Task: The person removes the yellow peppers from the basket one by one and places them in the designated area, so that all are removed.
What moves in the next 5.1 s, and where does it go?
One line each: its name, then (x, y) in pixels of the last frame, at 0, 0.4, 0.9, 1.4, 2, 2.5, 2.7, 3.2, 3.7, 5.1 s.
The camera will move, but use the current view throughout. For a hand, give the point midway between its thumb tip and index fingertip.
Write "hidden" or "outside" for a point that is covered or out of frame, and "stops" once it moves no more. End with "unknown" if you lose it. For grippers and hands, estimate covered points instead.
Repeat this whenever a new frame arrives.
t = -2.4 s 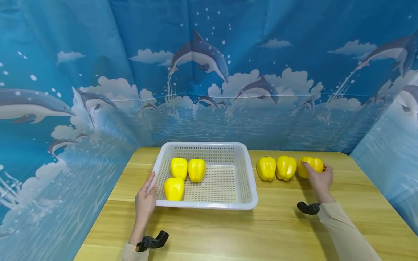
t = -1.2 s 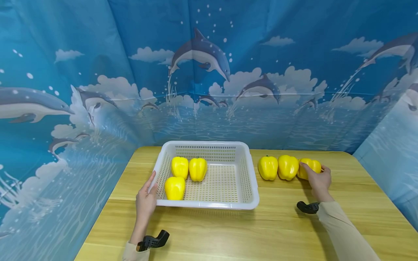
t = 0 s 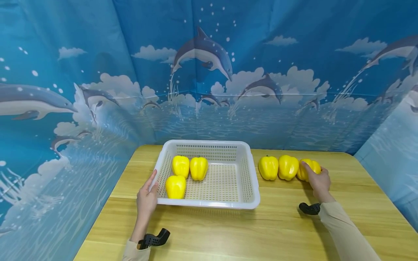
right hand: (321, 165) (322, 166) (328, 161) (307, 147) (270, 143) (254, 147) (251, 148) (234, 147) (219, 152) (207, 159)

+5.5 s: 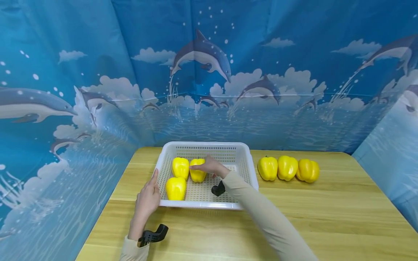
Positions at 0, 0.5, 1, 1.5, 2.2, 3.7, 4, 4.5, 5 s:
yellow bell pepper: (198, 170) (198, 171) (202, 171) (206, 166) (213, 155) (259, 164) (270, 169) (271, 183) (271, 189)
right hand: (205, 161) (205, 164) (206, 165) (212, 160) (219, 149) (269, 156) (280, 162) (281, 176) (280, 182)

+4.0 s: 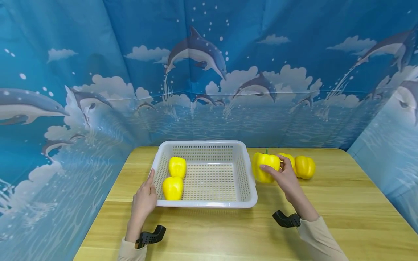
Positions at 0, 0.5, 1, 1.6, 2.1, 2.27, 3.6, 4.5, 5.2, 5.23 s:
yellow bell pepper: (266, 167) (268, 181) (268, 187) stops
right hand: (276, 160) (277, 174) (277, 180) (279, 182) (280, 182) (279, 182) (281, 181) (283, 168) (255, 161) (253, 160)

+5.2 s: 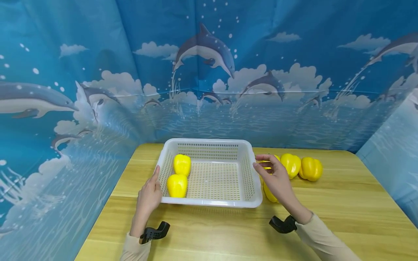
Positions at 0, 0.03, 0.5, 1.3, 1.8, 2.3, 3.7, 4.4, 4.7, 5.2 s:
yellow bell pepper: (177, 186) (177, 186) (177, 186) (177, 186) (177, 186) (177, 186) (176, 186) (179, 183) (184, 178) (190, 170)
right hand: (262, 160) (260, 160) (228, 164) (191, 173) (185, 176) (184, 181) (185, 184) (187, 181) (193, 171) (200, 163)

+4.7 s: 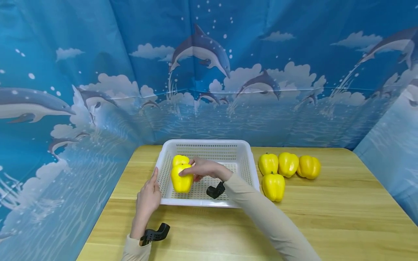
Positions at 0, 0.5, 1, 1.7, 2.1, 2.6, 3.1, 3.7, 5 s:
yellow bell pepper: (182, 178) (189, 171) (206, 162) (241, 157) (263, 158) (283, 165) (297, 173) (298, 182) (296, 186)
right hand: (191, 171) (199, 163) (215, 153) (251, 147) (274, 148) (296, 156) (309, 164) (313, 174) (310, 178)

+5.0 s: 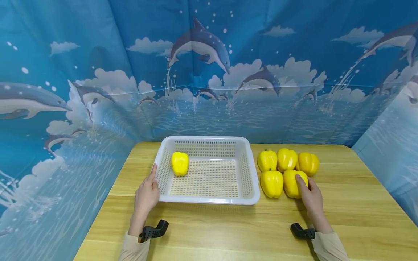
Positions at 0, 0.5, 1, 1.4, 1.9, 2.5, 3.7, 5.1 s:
right hand: (309, 175) (310, 178) (310, 178) (311, 179) (316, 171) (286, 153) (208, 148) (190, 157)

